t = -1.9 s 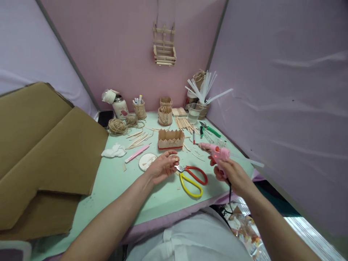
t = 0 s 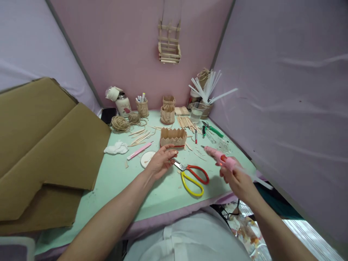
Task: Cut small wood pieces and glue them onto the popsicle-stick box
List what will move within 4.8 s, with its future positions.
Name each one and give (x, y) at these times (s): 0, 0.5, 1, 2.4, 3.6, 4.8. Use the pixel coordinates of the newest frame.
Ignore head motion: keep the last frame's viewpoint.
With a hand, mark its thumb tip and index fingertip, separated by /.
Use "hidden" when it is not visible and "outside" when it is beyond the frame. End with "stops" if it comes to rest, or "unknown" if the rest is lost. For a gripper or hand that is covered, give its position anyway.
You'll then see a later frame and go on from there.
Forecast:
popsicle-stick box with red stripe: (173, 138) (173, 138) (174, 136) (180, 139) stops
small wood piece: (175, 157) (175, 154) (172, 152) (172, 136) (175, 136) (175, 136)
left hand: (176, 152)/(173, 146) (176, 151)/(173, 145) (174, 149)/(170, 143) (170, 139)/(172, 129) (172, 137)/(174, 130) (170, 141)/(172, 131)
right hand: (219, 166)/(218, 169) (211, 155)/(216, 144) (181, 146)/(182, 125) (178, 144)/(183, 136) stops

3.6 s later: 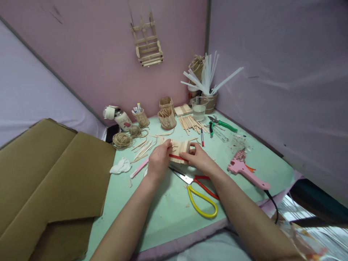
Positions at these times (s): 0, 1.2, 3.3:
popsicle-stick box with red stripe: (179, 151) (178, 151) (172, 151)
left hand: (170, 149)/(171, 140) (167, 155)/(166, 144) (170, 159)/(153, 138)
right hand: (180, 153)/(186, 145) (181, 154)/(187, 144) (184, 155)/(191, 134)

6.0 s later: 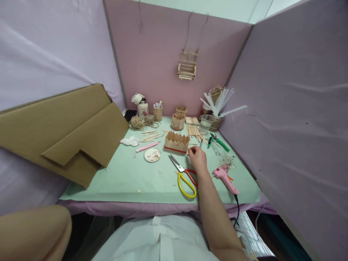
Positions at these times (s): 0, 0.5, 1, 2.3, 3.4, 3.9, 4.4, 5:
red and yellow scissors: (184, 175) (184, 175) (184, 175) (198, 172) (192, 161) (193, 163) (182, 170) (194, 167)
short flat wood stick piece: hidden hidden hidden (181, 176) (178, 167) (180, 171) (174, 179) (174, 159)
right hand: (191, 149)/(190, 152) (196, 150)/(197, 151) (198, 171)/(198, 169) (201, 178)/(203, 177) (180, 163)/(190, 165) (182, 167)/(191, 167) (175, 177)/(182, 175) (186, 174)/(194, 173)

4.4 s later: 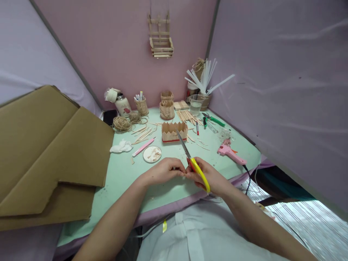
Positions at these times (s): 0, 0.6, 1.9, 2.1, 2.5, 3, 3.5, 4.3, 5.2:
red and yellow scissors: (192, 162) (202, 155) (191, 171) (193, 173) (201, 182) (205, 188) (207, 191) (207, 188) (208, 185)
short flat wood stick piece: (185, 174) (177, 153) (179, 158) (180, 161) (185, 171) (186, 174) (187, 176) (190, 171) (189, 167)
left hand: (186, 174)/(187, 176) (177, 156)/(178, 155) (180, 158)/(179, 155) (182, 160)/(180, 158) (188, 167)/(185, 167) (190, 173)/(189, 173) (189, 175)/(191, 176) (191, 172)/(193, 174) (188, 166)/(190, 167)
right hand: (186, 173)/(191, 167) (196, 165)/(203, 160) (186, 178)/(194, 174) (189, 180)/(197, 177) (195, 188)/(203, 189) (201, 194)/(210, 196) (203, 198)/(212, 200) (203, 193)/(212, 199) (205, 195)/(212, 193)

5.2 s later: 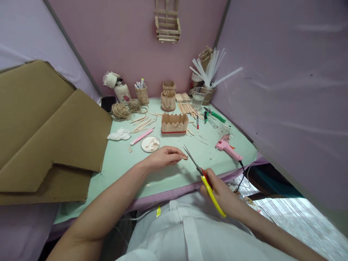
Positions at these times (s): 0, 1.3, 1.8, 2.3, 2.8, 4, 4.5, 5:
red and yellow scissors: (203, 177) (199, 174) (199, 175) (196, 171) (195, 170) (195, 167) (199, 162) (192, 164)
short flat wood stick piece: (186, 158) (186, 154) (185, 157) (180, 160) (179, 159) (178, 159) (177, 153) (177, 153)
left hand: (186, 157)/(188, 159) (188, 157)/(185, 158) (188, 159)/(186, 162) (185, 159)/(181, 163) (184, 159)/(180, 162) (183, 159)/(179, 163) (165, 141)/(169, 139) (158, 139)/(159, 138)
right hand: (200, 186)/(207, 184) (195, 179)/(201, 182) (193, 180)/(203, 184) (192, 167)/(200, 182) (191, 167)/(200, 180) (190, 168)/(199, 176) (195, 162)/(201, 172) (187, 165)/(193, 173)

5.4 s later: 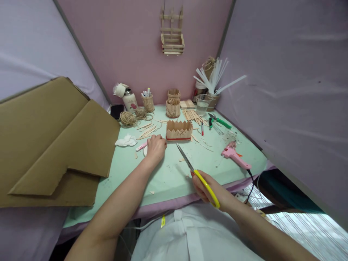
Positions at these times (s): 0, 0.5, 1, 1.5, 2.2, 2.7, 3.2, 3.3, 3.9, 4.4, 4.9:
red and yellow scissors: (196, 173) (199, 171) (197, 172) (198, 174) (200, 175) (200, 171) (195, 162) (191, 155) (174, 149) stops
left hand: (166, 143)/(166, 146) (182, 150)/(180, 150) (185, 154)/(185, 155) (186, 157)/(186, 157) (187, 159)/(185, 159) (182, 151)/(181, 149) (182, 152)/(180, 151) (184, 155)/(183, 154) (179, 149)/(178, 149) (179, 149)/(179, 152) (179, 149)/(178, 152)
right hand: (191, 175)/(198, 184) (193, 174)/(199, 180) (192, 182)/(198, 173) (194, 183)/(200, 179) (196, 181)/(204, 182) (194, 177)/(203, 179) (192, 168)/(198, 168) (191, 163)/(194, 161) (178, 125)/(180, 125) (170, 109)/(172, 106) unknown

